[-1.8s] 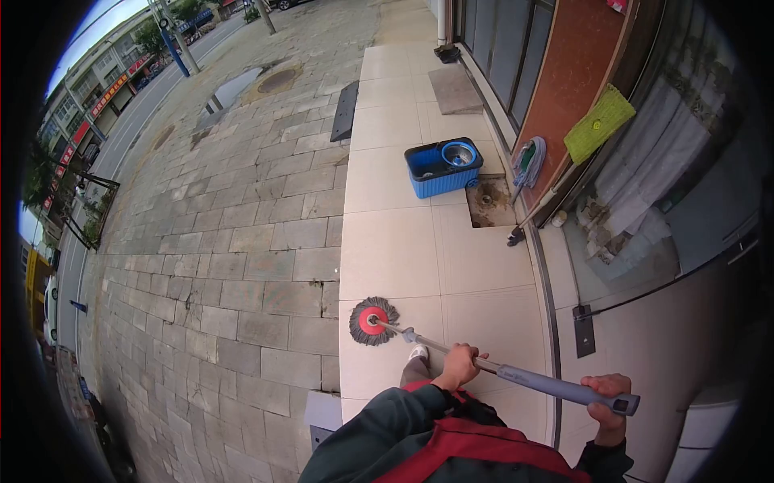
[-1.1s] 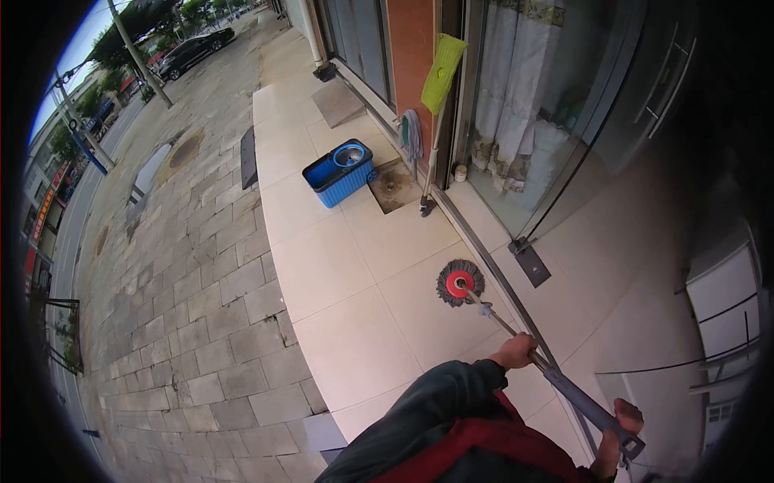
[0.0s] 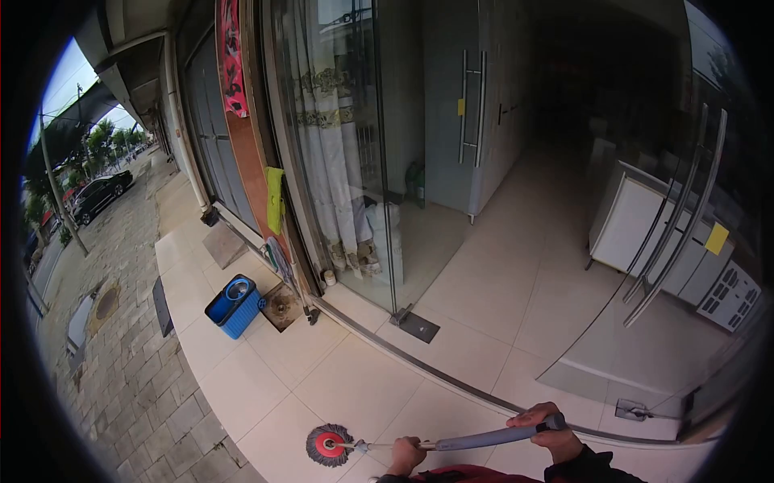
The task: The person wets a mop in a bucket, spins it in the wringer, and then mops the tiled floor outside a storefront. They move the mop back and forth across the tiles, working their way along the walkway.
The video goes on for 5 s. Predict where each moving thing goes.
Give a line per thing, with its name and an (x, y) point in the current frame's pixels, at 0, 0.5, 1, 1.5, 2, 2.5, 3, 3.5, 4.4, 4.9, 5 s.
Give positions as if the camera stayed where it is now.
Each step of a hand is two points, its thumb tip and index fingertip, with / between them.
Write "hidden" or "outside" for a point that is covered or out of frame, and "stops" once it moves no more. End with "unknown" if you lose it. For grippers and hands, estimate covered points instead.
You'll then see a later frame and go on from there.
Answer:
spin mop with red head and gray handle: (385, 446) (506, 430) outside outside (542, 451) (668, 453) outside outside outside outside outside
left hand: (425, 447)/(420, 446) (531, 435)/(527, 432) outside outside (554, 452)/(551, 444) (678, 459)/(674, 455) (648, 472)/(645, 470) outside outside outside outside
right hand: (534, 441)/(534, 421) (644, 442)/(655, 421) outside outside (653, 469)/(658, 459) unknown

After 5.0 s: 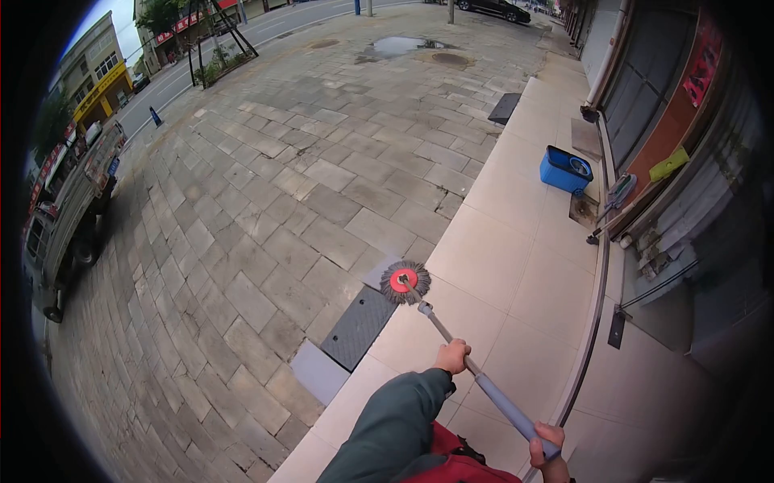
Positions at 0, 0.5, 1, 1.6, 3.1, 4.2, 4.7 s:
spin mop with red head and gray handle: (445, 334) (413, 289) (390, 313) (348, 364) (475, 471) outside outside
left hand: (468, 361)/(465, 356) (449, 321)/(439, 319) (439, 329)/(427, 332) (417, 368)/(406, 370) (501, 470)/(495, 466) outside outside
right hand: (531, 443)/(537, 430) (522, 365)/(525, 350) (530, 353)/(536, 334) (513, 358)/(511, 334) unknown

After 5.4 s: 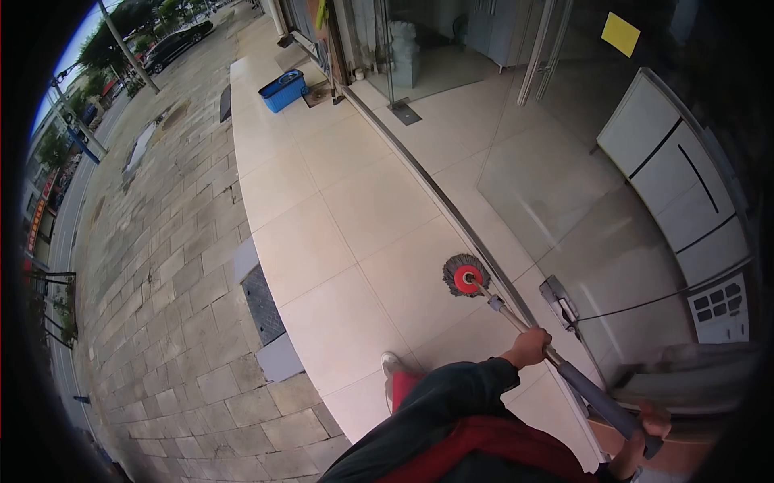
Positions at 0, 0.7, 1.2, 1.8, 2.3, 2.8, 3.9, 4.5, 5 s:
spin mop with red head and gray handle: (519, 324) (400, 398) (515, 396) (505, 453) outside (573, 458) outside outside outside
left hand: (544, 352)/(543, 346) (438, 388)/(431, 382) (548, 386)/(535, 383) (541, 435)/(532, 430) (454, 471)/(445, 467) (563, 447)/(565, 443) (604, 479)/(602, 474) outside outside
right hand: (636, 435)/(648, 419) (557, 406)/(556, 392) (668, 422)/(669, 402) outside/(636, 481) outside outside unknown

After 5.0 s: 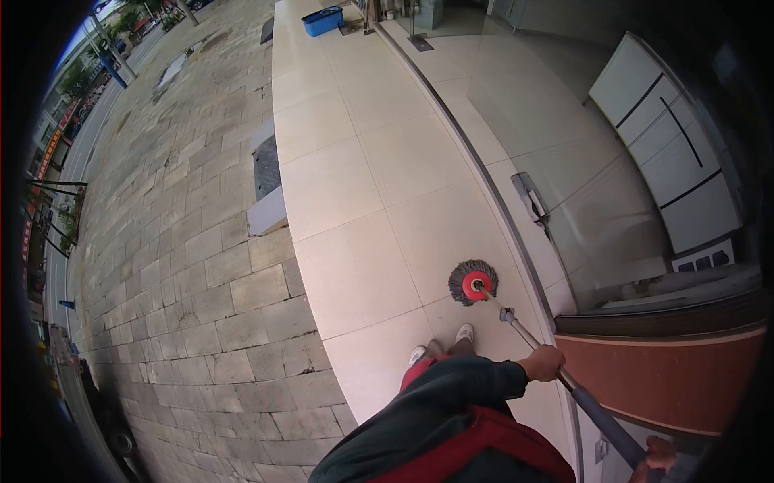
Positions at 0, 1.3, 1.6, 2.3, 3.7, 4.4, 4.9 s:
spin mop with red head and gray handle: (530, 339) (552, 424) (600, 414) (598, 431) outside (412, 460) outside
left hand: (550, 372)/(551, 369) (550, 419)/(553, 416) (595, 435)/(600, 430) (573, 443)/(578, 443) outside (437, 442)/(437, 439) outside
right hand: (643, 460)/(655, 451) outside/(649, 479) (617, 482)/(626, 481) outside unknown

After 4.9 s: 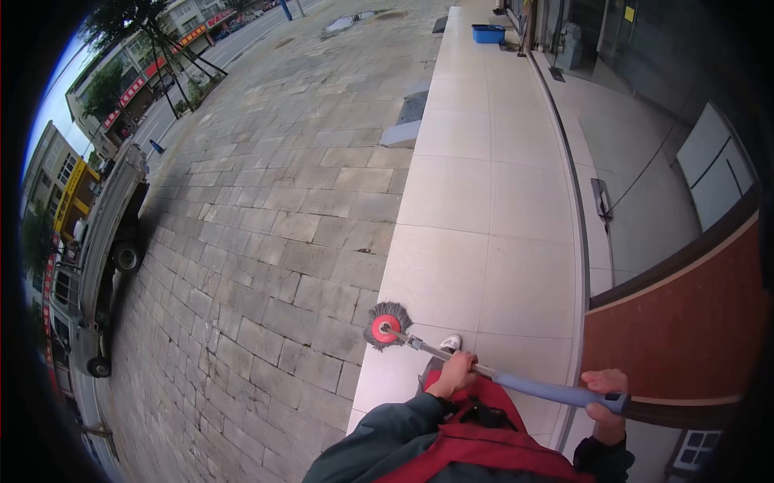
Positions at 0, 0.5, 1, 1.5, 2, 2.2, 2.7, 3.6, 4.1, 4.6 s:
spin mop with red head and gray handle: (440, 354) (517, 372) (576, 402) (474, 410) (511, 478) outside outside outside outside outside
left hand: (473, 370)/(474, 363) (530, 388)/(529, 382) (569, 433)/(573, 429) (498, 425)/(496, 417) outside outside outside outside outside outside
right hand: (583, 411)/(594, 389) outside/(591, 479) outside outside unknown

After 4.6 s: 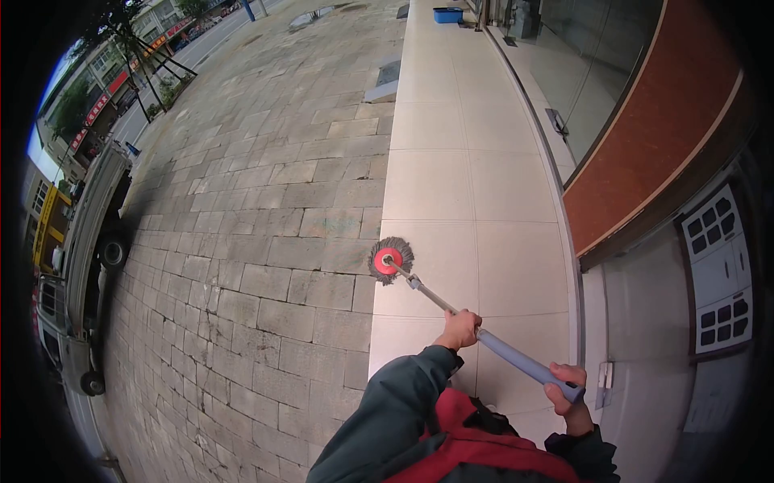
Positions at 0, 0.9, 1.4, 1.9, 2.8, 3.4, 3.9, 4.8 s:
spin mop with red head and gray handle: (443, 304) (592, 439) outside outside (530, 467) (554, 393) (465, 434) outside
left hand: (480, 334)/(476, 332) (577, 462)/(575, 459) outside outside (538, 473)/(538, 471) (554, 417)/(547, 413) (492, 438)/(484, 439) outside
right hand: (550, 392)/(559, 374) outside unknown

